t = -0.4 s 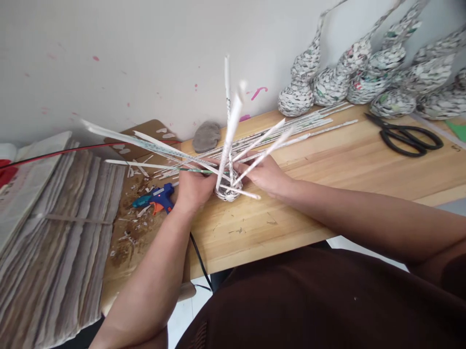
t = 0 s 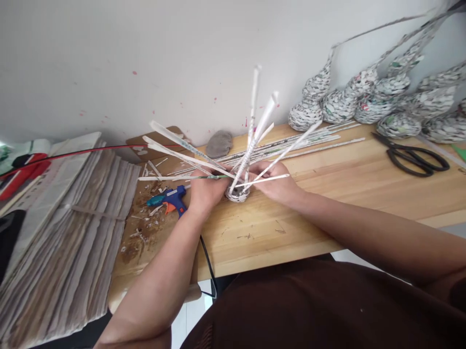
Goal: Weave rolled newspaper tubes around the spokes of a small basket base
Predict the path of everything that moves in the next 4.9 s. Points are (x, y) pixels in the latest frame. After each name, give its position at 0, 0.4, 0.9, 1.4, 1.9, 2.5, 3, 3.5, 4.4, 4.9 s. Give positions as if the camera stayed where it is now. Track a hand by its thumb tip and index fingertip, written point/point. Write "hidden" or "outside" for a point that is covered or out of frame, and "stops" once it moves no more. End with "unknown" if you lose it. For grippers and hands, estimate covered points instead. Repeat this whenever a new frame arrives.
right hand: (237, 179)/(241, 180) (239, 179)/(234, 183) (239, 178)/(243, 175) (243, 170)/(251, 167) (242, 168)/(249, 166) (238, 199)/(230, 187) (237, 198)/(231, 186) (239, 194)/(232, 170) (239, 195)/(231, 174) (241, 181)/(233, 173)

